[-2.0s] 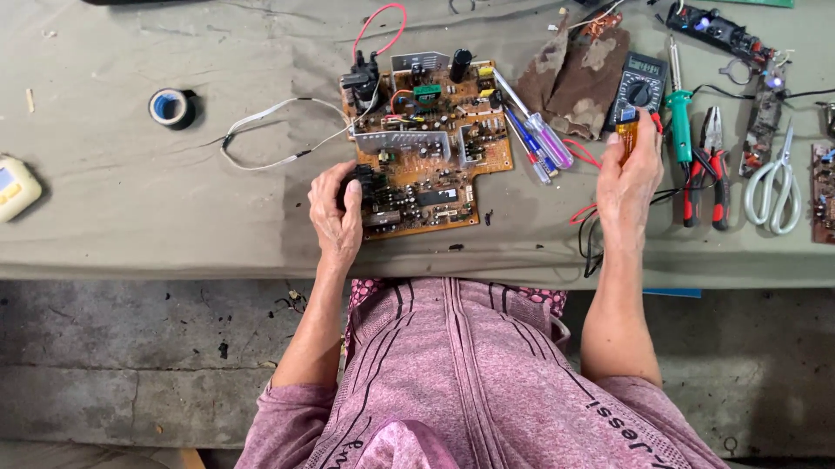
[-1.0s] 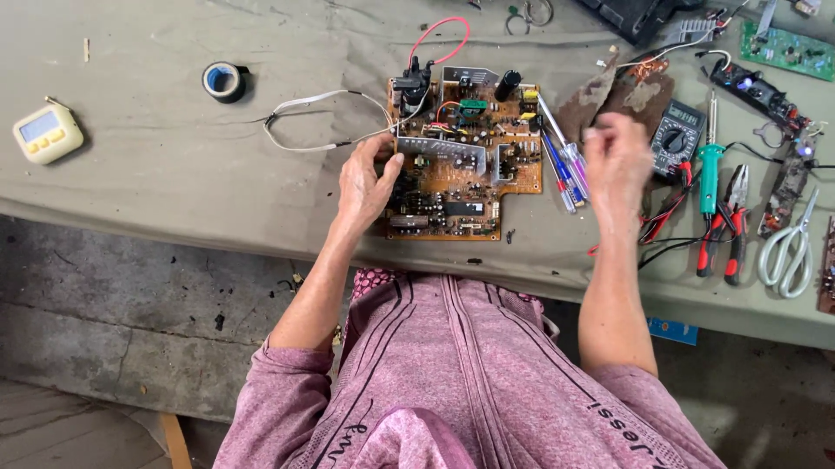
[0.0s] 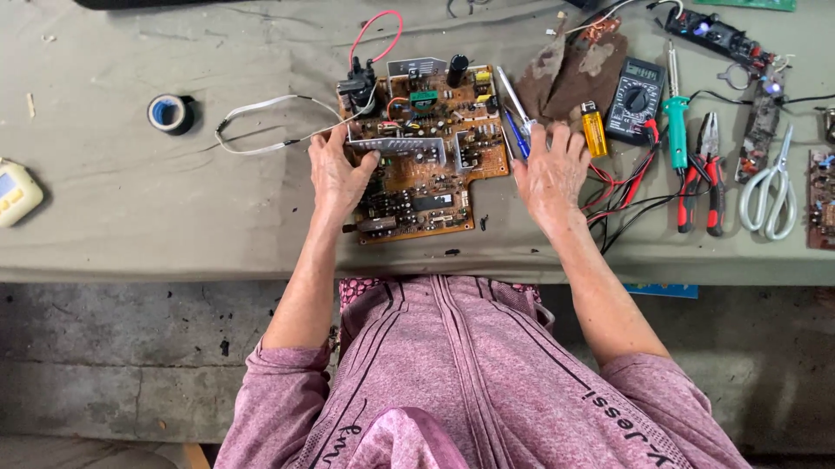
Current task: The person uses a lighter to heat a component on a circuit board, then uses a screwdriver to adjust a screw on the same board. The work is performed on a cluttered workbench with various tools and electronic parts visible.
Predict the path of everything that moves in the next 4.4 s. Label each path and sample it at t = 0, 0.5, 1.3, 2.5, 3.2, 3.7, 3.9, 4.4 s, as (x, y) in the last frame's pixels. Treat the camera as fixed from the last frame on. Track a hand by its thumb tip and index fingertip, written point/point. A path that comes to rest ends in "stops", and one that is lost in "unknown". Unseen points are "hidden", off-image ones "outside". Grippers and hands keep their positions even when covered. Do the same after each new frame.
purple-handled screwdriver: (521, 112) (525, 102) (602, 104) (661, 99) (562, 97) (542, 141) stops
blue-handled screwdriver: (517, 134) (519, 122) hidden (699, 148) stops
left hand: (378, 159)/(358, 134) (374, 157)/(358, 136) (374, 156)/(357, 133) (367, 154)/(346, 125) (377, 229)/(341, 197) (364, 235)/(343, 211) (357, 238)/(345, 213) (355, 238)/(348, 225)
right hand: (517, 166)/(537, 129) (520, 152)/(543, 108) (582, 155)/(603, 113) (654, 141)/(663, 116) (546, 141)/(560, 114) (437, 71)/(435, 41) (411, 70)/(411, 61) (408, 61)/(416, 66)

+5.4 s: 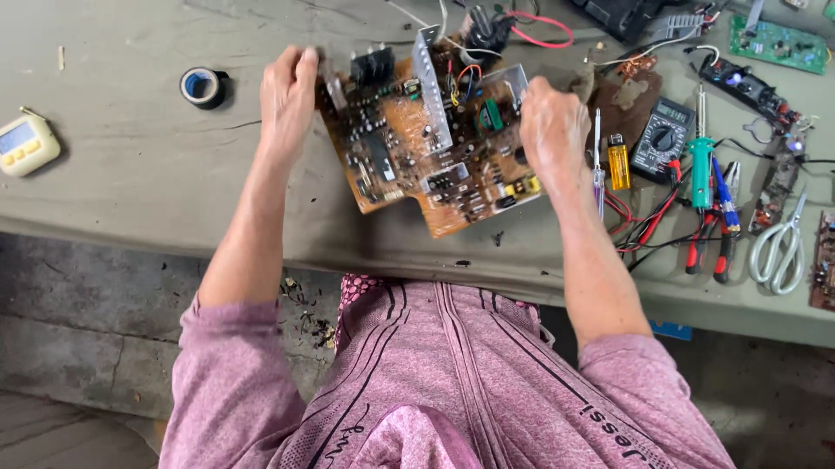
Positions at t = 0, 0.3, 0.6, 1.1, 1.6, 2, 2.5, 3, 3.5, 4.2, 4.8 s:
left hand: (307, 51)/(295, 84) (348, 27)/(338, 58) (356, 29)/(354, 62) (363, 42)/(366, 73) (435, 88)/(424, 81) (487, 119)/(485, 110) (489, 145)/(493, 119) (353, 130)/(344, 113) (380, 88)/(356, 63) (379, 98)/(363, 69) (369, 170)/(365, 154)
right hand: (531, 85)/(529, 117) (537, 123)/(541, 135) (531, 129)/(533, 141) (526, 129)/(534, 143) (522, 144)/(532, 148) (542, 130)/(547, 120) (527, 118)/(512, 104) (521, 113)/(509, 97) (539, 131)/(537, 99) (632, 178)/(638, 174) (730, 211)/(734, 216)

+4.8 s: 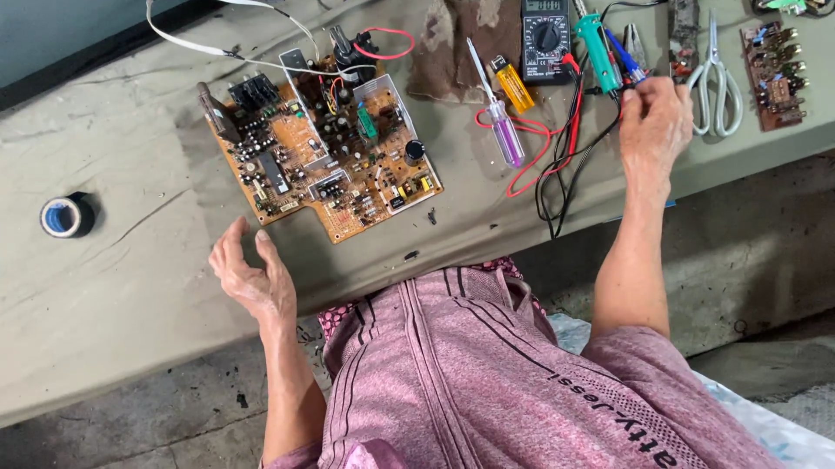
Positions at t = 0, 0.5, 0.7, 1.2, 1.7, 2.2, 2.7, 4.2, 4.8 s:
small red and clear screwdriver: hidden hidden (649, 45) (532, 89) (396, 140) (374, 137) (370, 136) (304, 223) (211, 228)
left hand: (255, 235)/(243, 222) (254, 239)/(244, 227) (246, 241)/(236, 229) (267, 214)/(256, 199) (300, 193)/(290, 180) (325, 173)/(313, 166) (325, 161)/(322, 167) (311, 231)/(311, 223) (206, 238)/(211, 230)
right hand: (632, 92)/(637, 95) (620, 65)/(631, 75) (673, 53)/(674, 50) (498, 113)/(494, 97) (424, 130)/(410, 131) (396, 121)/(389, 126) (391, 122)/(380, 123) (328, 217)/(320, 211) (329, 170)/(315, 159)

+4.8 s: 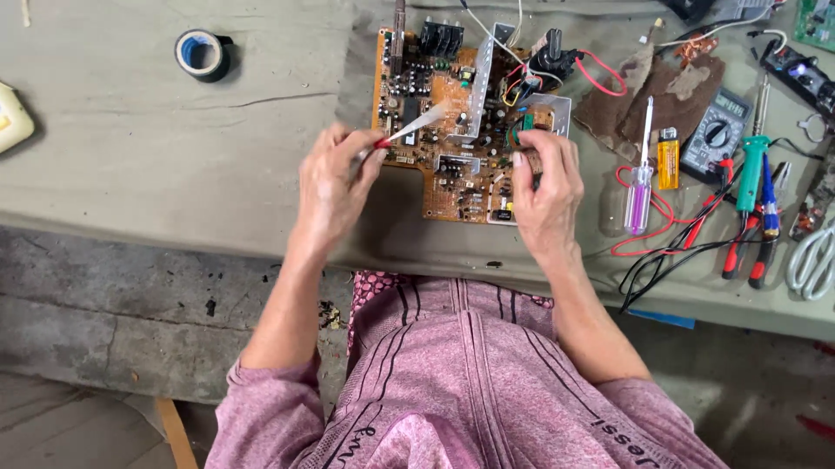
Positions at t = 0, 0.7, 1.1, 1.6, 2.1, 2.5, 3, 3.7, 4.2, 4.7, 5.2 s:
small red and clear screwdriver: (384, 143) (398, 110) (403, 116) (485, 191) (569, 192) (587, 167) (580, 144) (581, 148) (570, 147) (560, 150) (571, 137)
left hand: (373, 151)/(382, 145) (386, 116)/(397, 109) (401, 125)/(410, 120) (482, 199)/(487, 178) (425, 149)/(434, 136) (464, 147)/(475, 130) (489, 150)/(486, 137) (488, 142)/(485, 131) (479, 147)/(490, 132) (476, 147)/(486, 135) (496, 143)/(489, 117)
right hand: (527, 149)/(524, 133) (480, 141)/(480, 121) (490, 145)/(484, 132) (479, 211)/(470, 192) (586, 209)/(587, 194) (605, 176)/(605, 161) (602, 146)/(598, 138) (601, 151)/(598, 143) (589, 150)/(587, 145) (577, 152)/(574, 147) (590, 147)/(589, 139)

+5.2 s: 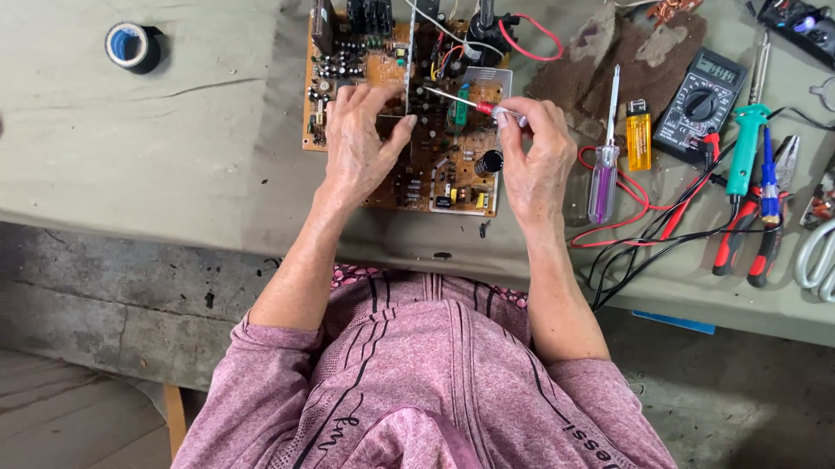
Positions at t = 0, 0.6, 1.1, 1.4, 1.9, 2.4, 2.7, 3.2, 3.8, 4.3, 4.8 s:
small red and clear screwdriver: (484, 107) (487, 87) (494, 83) (486, 89) (488, 115) (468, 140) (466, 134) (457, 149) (419, 157) (386, 152) (377, 147)
left hand: (408, 118)/(400, 90) (428, 106)/(405, 74) (414, 109)/(403, 77) (412, 111)/(402, 80) (374, 112)/(372, 71) (365, 131)/(370, 99) (365, 129)/(371, 103) (368, 129)/(371, 101) (366, 152)/(366, 149) (347, 145)/(350, 141) (342, 145)/(350, 143)
right hand: (507, 117)/(503, 107) (510, 87)/(503, 84) (518, 87)/(508, 83) (511, 91)/(502, 85) (513, 118)/(504, 112) (492, 143)/(484, 137) (488, 137)/(484, 130) (475, 157)/(479, 151) (427, 169)/(428, 155) (393, 169)/(395, 159) (381, 164)/(381, 154)

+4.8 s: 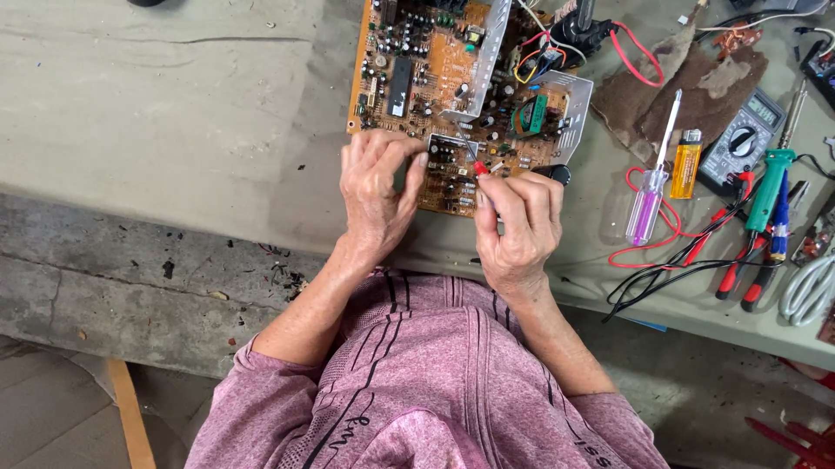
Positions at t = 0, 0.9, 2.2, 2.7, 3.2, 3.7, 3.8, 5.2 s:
small red and clear screwdriver: (480, 168) (579, 147) (588, 111) (591, 118) (579, 117) (575, 117) (576, 119) (574, 125)
left hand: (422, 152)/(429, 150) (402, 92)/(411, 79) (492, 117)/(487, 80) stops
right hand: (484, 189)/(481, 176) (608, 158)/(610, 146) (625, 115)/(613, 109) (629, 118)/(616, 118) (615, 118)/(606, 120) (612, 118)/(602, 117) (613, 119)/(604, 119) (601, 134)/(593, 120)

